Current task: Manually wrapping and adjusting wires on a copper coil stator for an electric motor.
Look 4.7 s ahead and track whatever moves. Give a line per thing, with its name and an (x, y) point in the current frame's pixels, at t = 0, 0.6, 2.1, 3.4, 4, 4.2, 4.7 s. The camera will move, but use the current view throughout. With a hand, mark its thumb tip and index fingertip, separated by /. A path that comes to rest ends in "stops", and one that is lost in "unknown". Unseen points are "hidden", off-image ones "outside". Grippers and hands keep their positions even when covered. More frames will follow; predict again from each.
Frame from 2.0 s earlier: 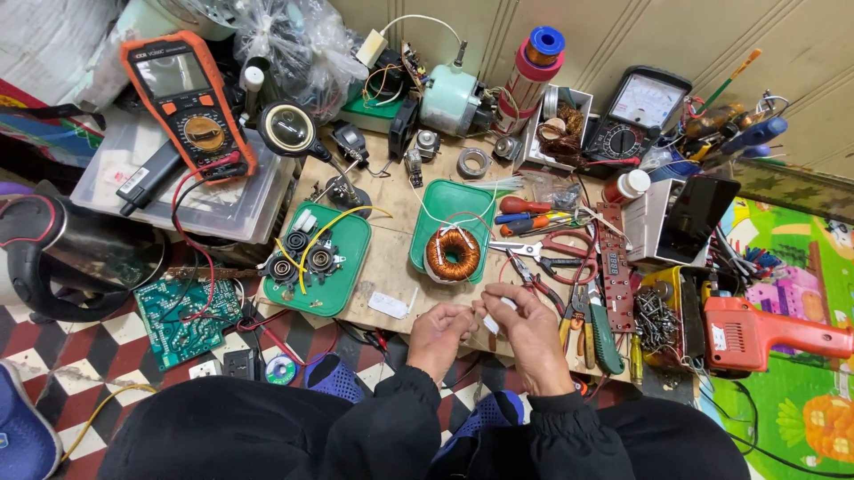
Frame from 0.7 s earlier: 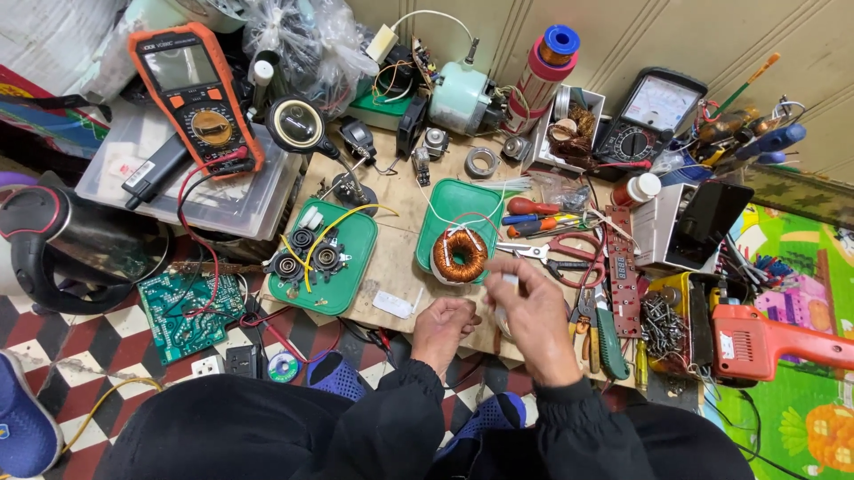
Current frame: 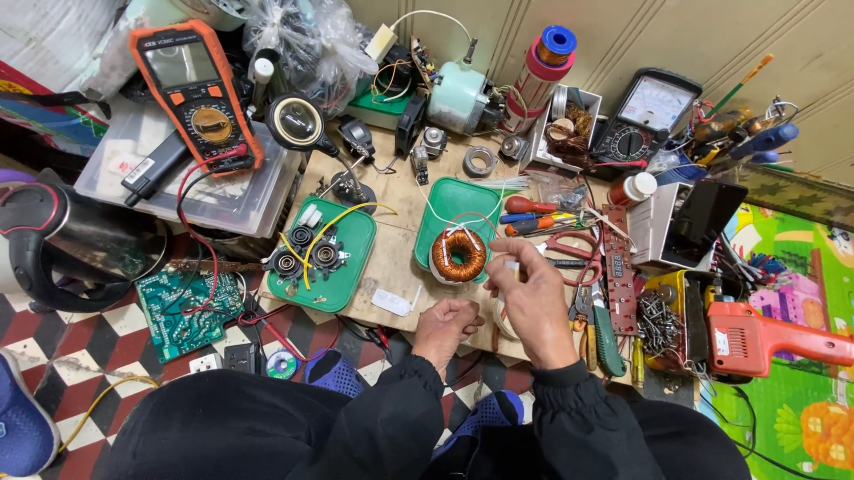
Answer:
short thin wire strand: (480, 312) (475, 313) (475, 309) (481, 295) (472, 290) stops
left hand: (474, 309)/(474, 307) (473, 294)/(475, 292) (468, 295)/(469, 292) (479, 301)/(480, 301) (466, 303)/(462, 295) (465, 303)/(462, 292) (470, 301)/(468, 290)
right hand: (491, 269)/(489, 250) (475, 325)/(471, 316) (481, 309)/(474, 313) (488, 290)/(483, 296) (481, 298)/(477, 293) (468, 294)/(466, 291) (479, 290)/(473, 288)

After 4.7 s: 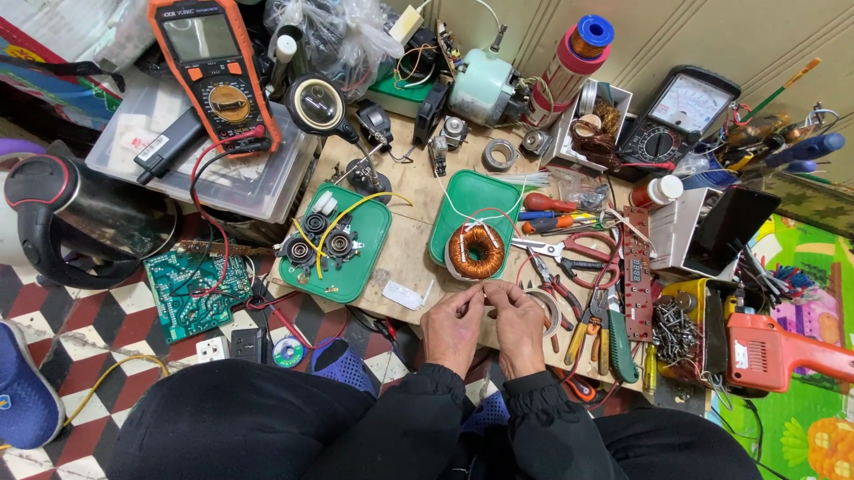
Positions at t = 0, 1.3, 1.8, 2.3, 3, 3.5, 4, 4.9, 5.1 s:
left hand: (481, 298)/(479, 287) (483, 290)/(481, 285) (474, 294)/(474, 292) (477, 297)/(482, 296) (487, 296)/(489, 295) (478, 295)/(482, 292) (492, 306)/(496, 302) stops
right hand: (491, 287)/(485, 284) (488, 283)/(485, 285) (496, 274)/(495, 276) (496, 273)/(494, 271) (506, 283)/(514, 272) (500, 280)/(509, 264) (495, 273)/(500, 258) (506, 272)/(512, 258) (503, 273)/(510, 258)

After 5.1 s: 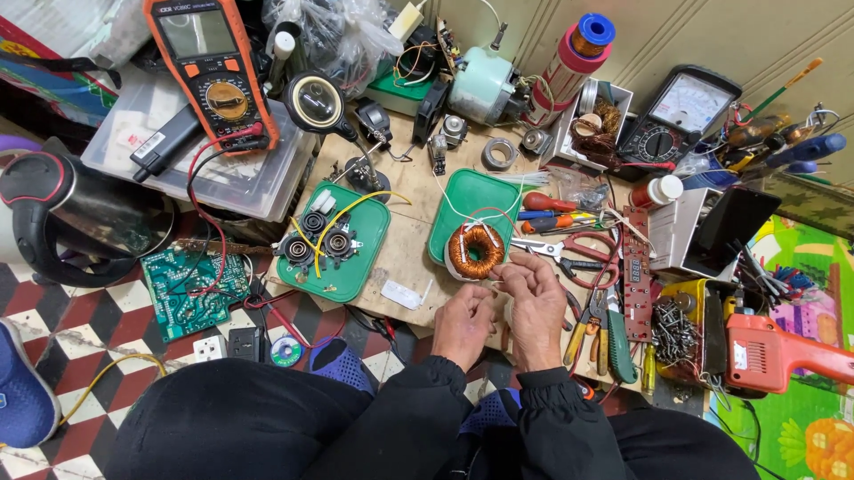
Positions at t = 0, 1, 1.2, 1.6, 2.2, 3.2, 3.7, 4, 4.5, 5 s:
left hand: (487, 305)/(492, 300) (472, 297)/(476, 295) (472, 298)/(479, 294) (473, 296)/(483, 290) (472, 294)/(481, 289) (474, 296)/(480, 290) (489, 290)/(487, 285) stops
right hand: (505, 271)/(512, 256) (503, 259)/(506, 248) (508, 266)/(511, 252) (545, 259)/(550, 245) (498, 284)/(501, 260) (495, 279)/(492, 278) (496, 282)/(494, 282) (497, 284)/(494, 286) (496, 273)/(494, 278) (490, 268)/(492, 277)

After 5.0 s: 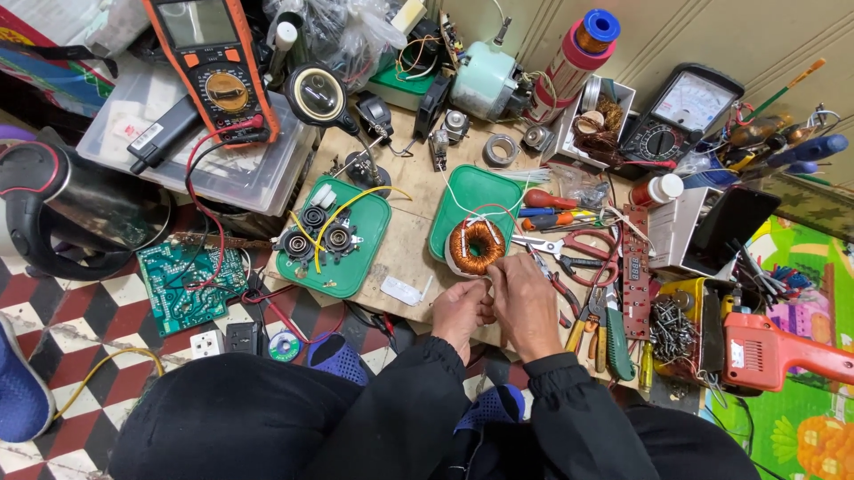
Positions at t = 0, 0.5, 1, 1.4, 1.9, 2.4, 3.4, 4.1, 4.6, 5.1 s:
left hand: (484, 288)/(489, 286) (484, 286)/(486, 286) (481, 287)/(480, 284) (471, 287)/(471, 281) (467, 286)/(464, 281) (475, 285)/(472, 281) (484, 284)/(485, 276) (478, 290)/(478, 286) (483, 285)/(484, 281) (476, 295)/(477, 291)

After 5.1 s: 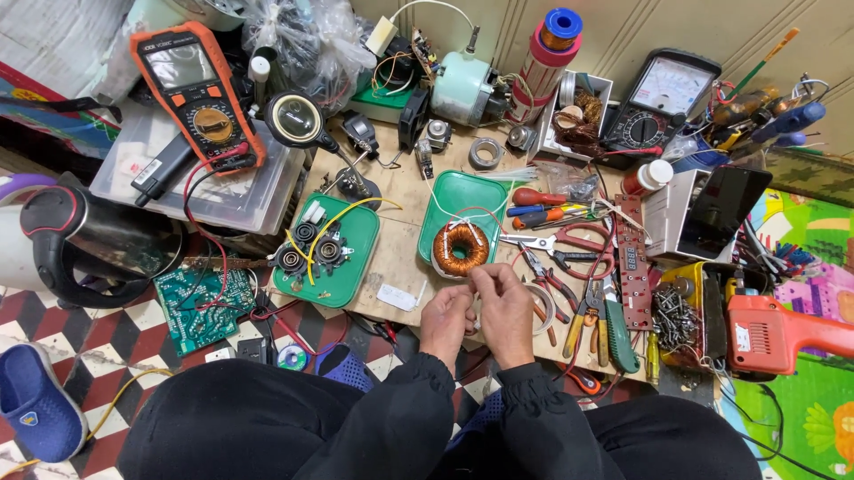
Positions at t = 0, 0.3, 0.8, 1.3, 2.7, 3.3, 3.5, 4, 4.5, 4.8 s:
right hand: (478, 271)/(474, 273) (486, 269)/(481, 271) (477, 274)/(473, 274) (468, 276)/(465, 278) (486, 287)/(479, 298) (489, 280)/(482, 286) (487, 274)/(480, 279) (487, 273)/(482, 279) (499, 295)/(493, 298) (502, 291)/(496, 291)

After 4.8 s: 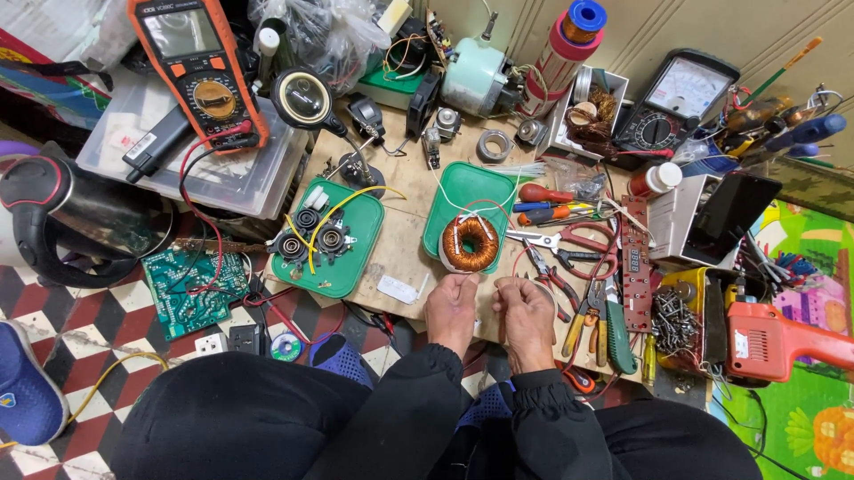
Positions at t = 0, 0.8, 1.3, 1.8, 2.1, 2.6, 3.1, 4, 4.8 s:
right hand: (504, 285)/(498, 286) (495, 286)/(491, 286) (484, 291)/(479, 293) (482, 294)/(477, 294) (485, 293)/(480, 294) (482, 280)/(478, 284) (484, 288)/(482, 286) (489, 281)/(478, 285) (488, 281)/(481, 290)

